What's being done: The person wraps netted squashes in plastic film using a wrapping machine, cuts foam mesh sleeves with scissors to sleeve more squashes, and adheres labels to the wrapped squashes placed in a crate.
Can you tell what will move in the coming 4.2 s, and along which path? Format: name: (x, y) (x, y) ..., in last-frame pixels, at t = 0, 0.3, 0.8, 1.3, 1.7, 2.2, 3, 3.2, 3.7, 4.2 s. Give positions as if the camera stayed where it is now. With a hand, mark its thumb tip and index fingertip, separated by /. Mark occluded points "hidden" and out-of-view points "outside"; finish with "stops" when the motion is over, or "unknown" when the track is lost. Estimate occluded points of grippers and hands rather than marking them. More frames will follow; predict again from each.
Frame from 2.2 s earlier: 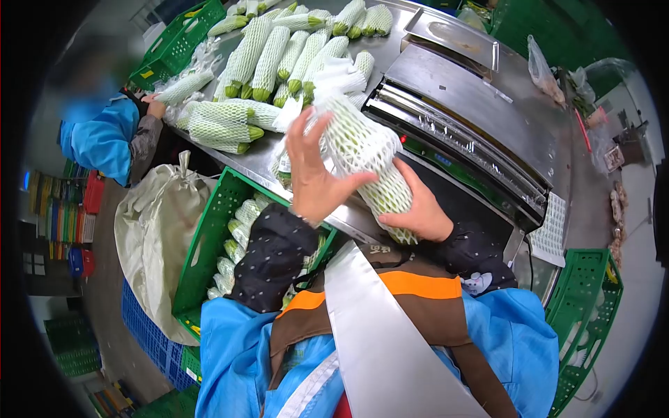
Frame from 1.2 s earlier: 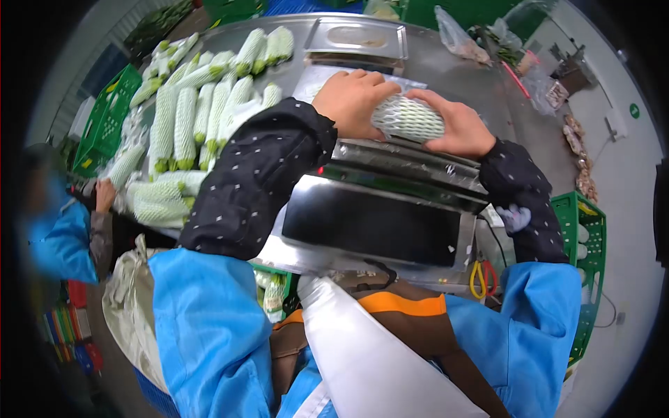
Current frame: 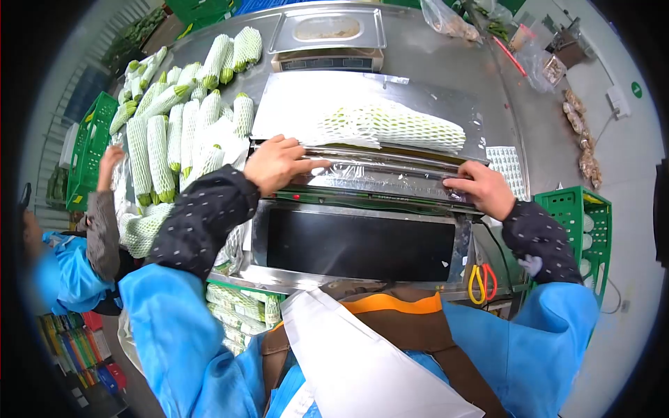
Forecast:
netted squash: (389, 125) (389, 125) (397, 123) (380, 242) (343, 262) (223, 326) hidden hidden hidden hidden
netted squash: hidden hidden hidden (199, 204) (199, 204) (199, 204) (197, 207) (173, 204) (379, 121) (392, 124)
left hand: (299, 169)/(323, 160) (280, 134)/(294, 141) (366, 151)/(355, 110) (352, 267)/(364, 220) (332, 298)/(338, 274) (219, 322)/(214, 323) (186, 246)/(174, 226) (161, 240)/(147, 220) (331, 127)/(342, 95) (301, 163)/(315, 161)
right hand: (469, 191)/(454, 182) (503, 167)/(499, 170) (437, 155)/(440, 120) (420, 263)/(418, 233) (385, 191)/(367, 168) (221, 311)/(212, 299) (206, 181)/(183, 185) (198, 174)/(171, 172) (433, 135)/(413, 93) (473, 182)/(466, 181)

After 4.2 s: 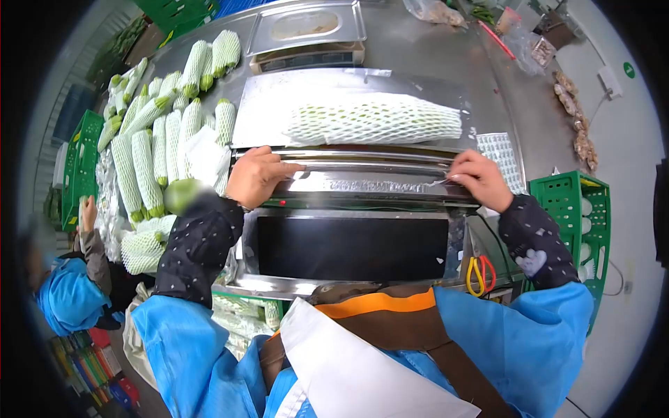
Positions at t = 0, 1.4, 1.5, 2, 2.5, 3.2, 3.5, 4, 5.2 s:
netted squash: (374, 121) (320, 252) (247, 251) (235, 343) (242, 334) stops
netted squash: (221, 232) (221, 232) (221, 232) (221, 232) (216, 245) (202, 135) (343, 107) (383, 117) (377, 246)
left hand: (282, 171)/(296, 167) (322, 327)/(312, 293) (292, 326)/(270, 293) (252, 349)/(249, 360) (216, 284)/(193, 280) (198, 276)/(156, 262) (249, 185)/(207, 142) (277, 148)/(301, 126) (351, 272)/(335, 236)
right hand: (463, 177)/(456, 177) (298, 242)/(286, 201) (234, 311)/(219, 260) (213, 295)/(197, 289) (223, 222)/(197, 226) (238, 146)/(195, 108) (392, 131)/(375, 84) (451, 153)/(439, 104) (420, 268)/(420, 222)

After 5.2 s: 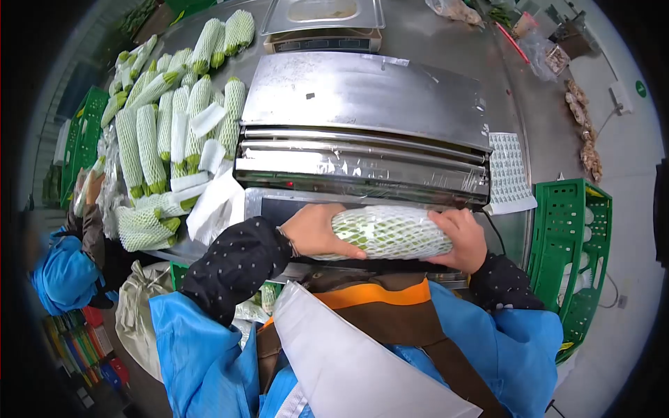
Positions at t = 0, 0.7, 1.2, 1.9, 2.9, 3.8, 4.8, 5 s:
netted squash: (387, 232) (199, 300) (232, 341) stops
pair of netted squashes: (144, 227) (144, 227) (144, 227) (143, 230) (345, 72) (389, 94) (395, 107) (391, 205)
left hand: (359, 257)/(343, 220) (206, 325)/(200, 309) (248, 344)/(233, 357) (152, 239)/(165, 230) (408, 79)/(414, 86) (275, 140)/(302, 128) (332, 124)/(346, 80) (316, 228)/(331, 198)
right hand: (427, 258)/(431, 211) (223, 316)/(221, 308) (198, 249)/(192, 237) (147, 232)/(140, 206) (388, 58)/(377, 66) (492, 162)/(479, 150) (463, 137)/(445, 96) (464, 229)/(445, 200)

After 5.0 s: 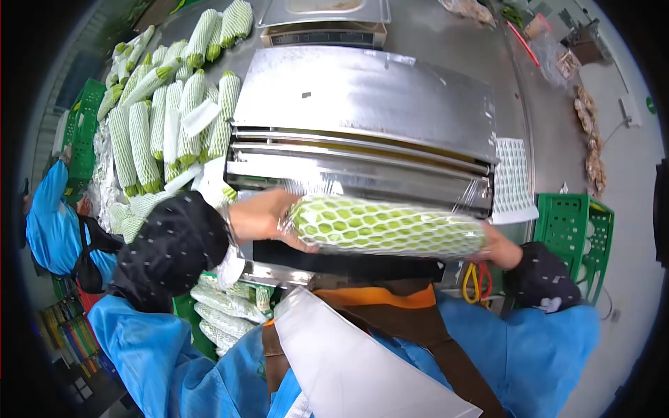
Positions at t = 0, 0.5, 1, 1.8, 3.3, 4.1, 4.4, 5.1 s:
pair of netted squashes: (387, 226) (368, 262) (344, 344) (226, 370) hidden hidden hidden (234, 366)
netted squash: hidden (212, 224) (212, 224) (212, 224) (385, 111) (405, 120) (386, 245) (249, 277)
left hand: (306, 248)/(324, 213) (281, 249)/(283, 258) (302, 319)/(322, 295) (216, 373)/(216, 372) (266, 160)/(290, 148) (361, 144)/(353, 90) (359, 271)/(345, 233) (243, 289)/(242, 265)
right hand: (462, 251)/(444, 218) (454, 253)/(447, 264) (382, 301)/(365, 303) (242, 350)/(234, 344) (447, 151)/(430, 105) (445, 156)/(455, 111) (420, 268)/(436, 226) (297, 286)/(287, 284)

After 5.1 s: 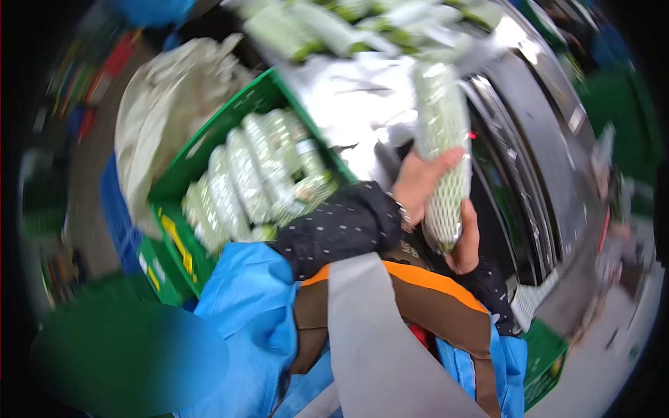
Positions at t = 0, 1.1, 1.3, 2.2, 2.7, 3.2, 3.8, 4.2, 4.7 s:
netted squash: (443, 152) (229, 152) (243, 110) hidden hidden hidden hidden hidden hidden
netted squash: (329, 28) (329, 28) (323, 23) (556, 163) (561, 178) (564, 182) (499, 242) (517, 262) (467, 306)
left hand: (455, 152)/(449, 138) (234, 131)/(219, 119) (270, 109)/(260, 93) (392, 93)/(399, 89) (513, 129)/(525, 138) (548, 164)/(565, 142) (468, 229)/(506, 207) (539, 238)/(547, 219) (467, 297)/(468, 282)
right hand: (470, 198)/(440, 190) (349, 63)/(356, 44) (336, 38)/(347, 10) (567, 206)/(581, 178) (555, 260)/(559, 249) (566, 213)/(578, 202) (507, 271)/(509, 261) (506, 302)/(494, 277) (526, 323)/(516, 308)

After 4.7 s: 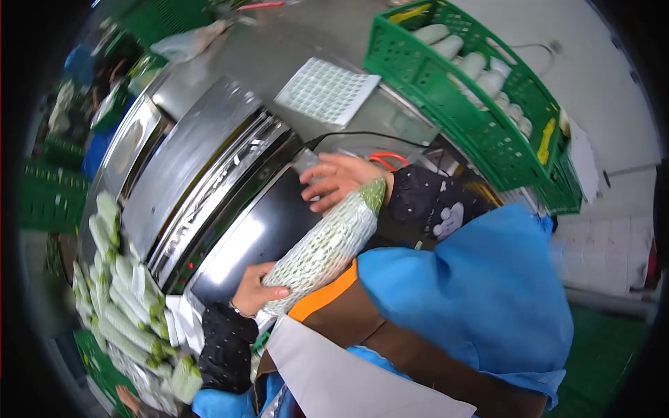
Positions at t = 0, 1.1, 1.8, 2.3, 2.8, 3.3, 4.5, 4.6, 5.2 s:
netted squash: (324, 249) (501, 109) (516, 95) stops
stack of printed labels: hidden hidden (469, 185) (506, 158) (519, 120) (501, 129) (486, 94) (486, 101) (453, 142)
printed label: hidden hidden (481, 170) (510, 96) (506, 96) (506, 96) (506, 96) (506, 96) hidden
printed label: hidden hidden hidden hidden (539, 104) (497, 83) (517, 63) stops
printed label: hidden hidden hidden hidden hidden hidden (487, 92) (488, 98) (447, 44)
left hand: (293, 296)/(292, 271) (530, 139)/(524, 127) (468, 173)/(459, 179) (507, 157)/(504, 155) (519, 108)/(509, 110) (503, 129)/(499, 124) (484, 84)/(481, 86) (483, 85)/(481, 94) (454, 143)/(445, 147)
right hand: (323, 163)/(307, 192) (504, 93)/(517, 94) (495, 160)/(488, 161) (514, 96)/(514, 87) (528, 108)/(520, 107) (493, 83)/(492, 73) (492, 76)/(481, 72) (495, 86)/(484, 83) (453, 44)/(451, 43)

